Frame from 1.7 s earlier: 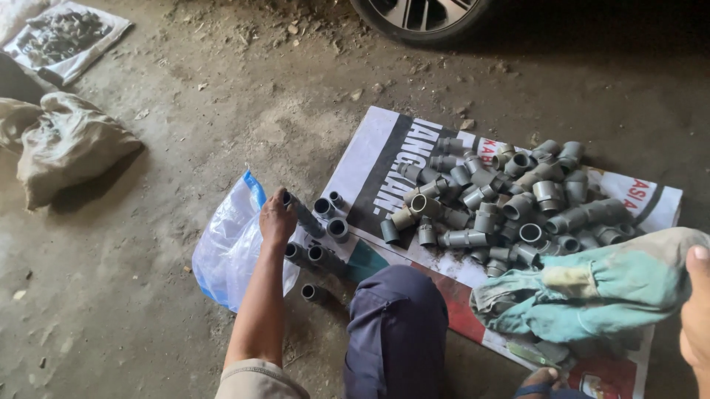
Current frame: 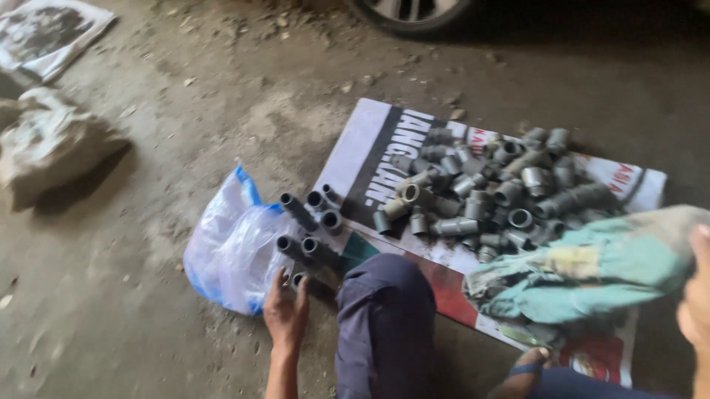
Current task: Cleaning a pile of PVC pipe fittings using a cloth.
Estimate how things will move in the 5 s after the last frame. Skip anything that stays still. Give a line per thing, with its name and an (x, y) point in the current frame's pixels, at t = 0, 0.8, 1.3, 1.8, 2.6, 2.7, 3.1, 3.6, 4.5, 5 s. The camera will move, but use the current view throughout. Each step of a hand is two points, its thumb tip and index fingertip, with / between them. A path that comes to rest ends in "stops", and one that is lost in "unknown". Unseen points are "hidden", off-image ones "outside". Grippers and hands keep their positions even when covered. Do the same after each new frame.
teal and grey cloth: (588, 272) outside outside (660, 240) (615, 277) (616, 273) (575, 215) (575, 246) (571, 249) (550, 256)
grey threaded PVC adapter: hidden (456, 206) (469, 207) (653, 198) outside outside (685, 213) (595, 218) hidden hidden
left hand: (304, 280)/(286, 268) (471, 215)/(456, 208) (482, 218)/(460, 211) (668, 230)/(651, 209) (535, 280)/(535, 267) (508, 256)/(520, 245) (485, 175)/(501, 169) (588, 254)/(586, 175) (582, 232)/(579, 207) (525, 258)/(532, 233)
right hand: outside/(699, 236) outside outside (694, 216)/outside (687, 223)/(690, 198) (683, 228)/(691, 199) (644, 247)/(665, 208) (578, 265)/(595, 218) (609, 230)/(589, 208) (591, 228)/(562, 221)

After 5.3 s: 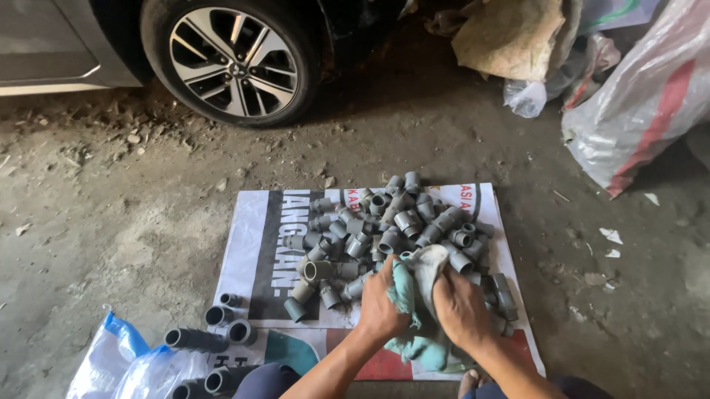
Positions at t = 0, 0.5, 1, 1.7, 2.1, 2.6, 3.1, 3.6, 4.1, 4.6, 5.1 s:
teal and grey cloth: (418, 305) (395, 307) (403, 326) (398, 301) (400, 325) (453, 271) (422, 298) (412, 304) (413, 302) (418, 290) (418, 296)
grey threaded PVC adapter: hidden hidden hidden hidden hidden (407, 266) (403, 266) (411, 260) (418, 255) (426, 250) (375, 260)
left hand: (410, 276)/(398, 284) (399, 288)/(390, 290) (408, 308)/(396, 301) (405, 295)/(390, 292) (406, 289)/(388, 290) (378, 259)/(378, 270) (371, 253)/(377, 254) (410, 290)/(402, 260) (396, 266)/(387, 275) (397, 286)/(393, 229) (391, 266)/(405, 269)
right hand: (439, 280)/(427, 284) (409, 313)/(405, 302) (405, 335)/(402, 328) (408, 304)/(414, 307) (410, 310)/(411, 307) (467, 300)/(480, 257) (449, 300)/(432, 268) (421, 298)/(419, 303) (426, 291)/(419, 288) (455, 295)/(448, 264) (409, 304)/(409, 290)

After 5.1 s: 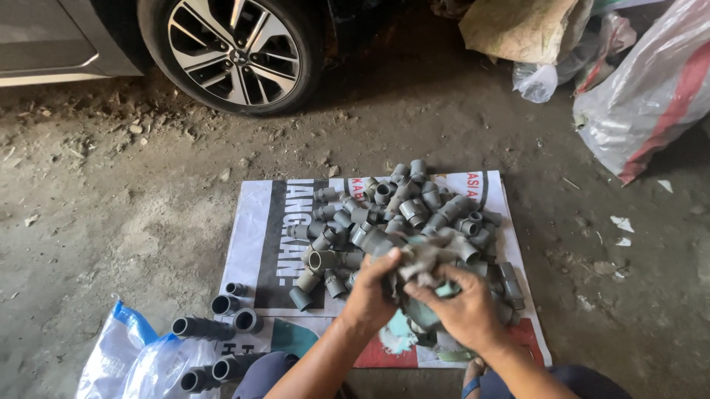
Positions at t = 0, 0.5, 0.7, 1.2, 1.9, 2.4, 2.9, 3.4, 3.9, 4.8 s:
teal and grey cloth: (424, 283) (441, 268) (435, 268) (426, 268) (449, 260) (455, 257) (435, 296) (421, 330) (425, 308) (414, 295)
grey threaded PVC adapter: (380, 246) (394, 267) (384, 259) (412, 267) (389, 255) (404, 252) (420, 299) (421, 312) (409, 262) (415, 251)
left hand: (396, 253)/(411, 255) (408, 285)/(410, 253) (403, 267)/(403, 248) (426, 285)/(407, 252) (401, 258)/(393, 246) (404, 256)/(400, 242) (404, 273)/(429, 289) (409, 275)/(426, 291) (386, 237)/(387, 262) (400, 261)/(392, 240)
right hand: (414, 291)/(415, 277) (424, 285)/(422, 280) (423, 299)/(423, 295) (432, 285)/(426, 265) (488, 245)/(469, 228) (486, 241)/(464, 223) (455, 265)/(444, 249) (443, 293)/(420, 291) (436, 272)/(416, 256) (432, 273)/(420, 258)

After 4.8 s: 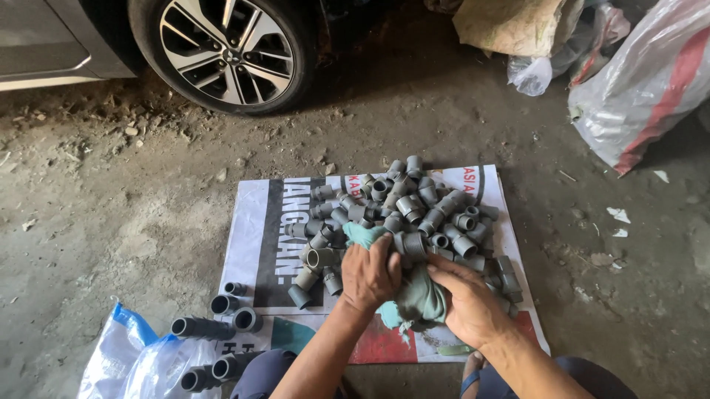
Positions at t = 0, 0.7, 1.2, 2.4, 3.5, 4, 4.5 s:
teal and grey cloth: (410, 290) (435, 283) (425, 311) (435, 277) (434, 291) (438, 309) (425, 299)
grey threaded PVC adapter: (410, 247) (391, 268) (403, 308) (401, 260) (439, 255) (410, 286) (400, 260)
left hand: (396, 257)/(387, 236) (380, 229)/(390, 255) (404, 253)/(408, 277) (386, 231)/(400, 250) (364, 235)/(347, 245) (417, 255)/(429, 265) (389, 244)/(397, 251)
right hand: (428, 268)/(416, 254) (461, 254)/(449, 241) (428, 301)/(404, 292) (466, 246)/(470, 207) (446, 276)/(452, 232) (424, 272)/(439, 238) (416, 286)/(410, 276)

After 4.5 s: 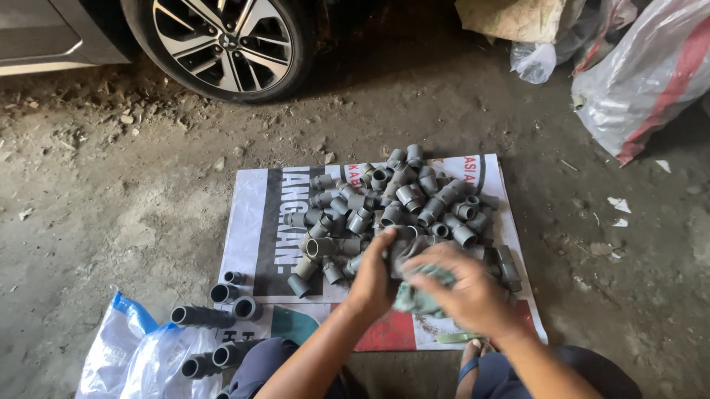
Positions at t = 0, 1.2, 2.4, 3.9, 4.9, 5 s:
teal and grey cloth: (427, 288) (401, 294) (436, 289) (437, 294) (442, 291) (444, 300)
grey threaded PVC adapter: (402, 249) (373, 230) (407, 253) (410, 267) (419, 262) (417, 265)
left hand: (390, 233)/(399, 241) (371, 221)/(377, 227) (419, 284)/(407, 228) (419, 274)/(414, 240) (408, 263)/(417, 241) (398, 258)/(418, 245)
right hand: (418, 275)/(412, 265) (404, 270)/(402, 261) (443, 251)/(426, 229) (430, 261)/(417, 253) (450, 246)/(430, 253) (444, 262)/(423, 259)

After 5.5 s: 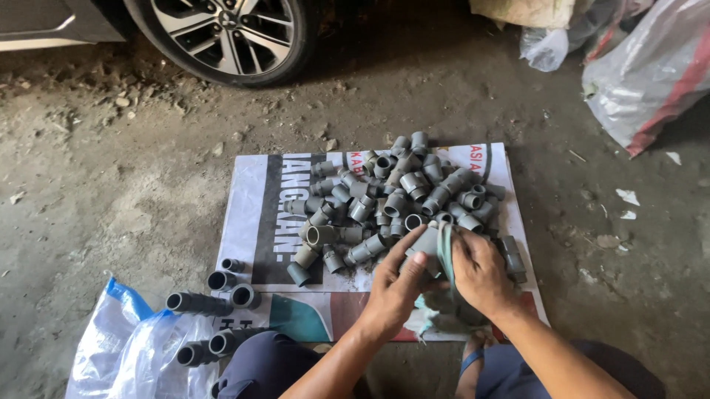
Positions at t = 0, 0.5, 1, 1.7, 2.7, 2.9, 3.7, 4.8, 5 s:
left hand: (422, 254)/(429, 227) (414, 253)/(425, 229) (407, 245)/(421, 228) (444, 276)/(430, 227) (436, 287)/(431, 230) (429, 282)/(432, 232) (432, 268)/(434, 226) (408, 242)/(424, 236) (425, 259)/(432, 241)
right hand: (454, 233)/(437, 237) (438, 261)/(430, 256) (441, 249)/(428, 253) (445, 248)/(438, 254) (433, 272)/(429, 245) (431, 274)/(428, 253) (455, 238)/(448, 261) (440, 266)/(430, 244) (444, 256)/(433, 241)

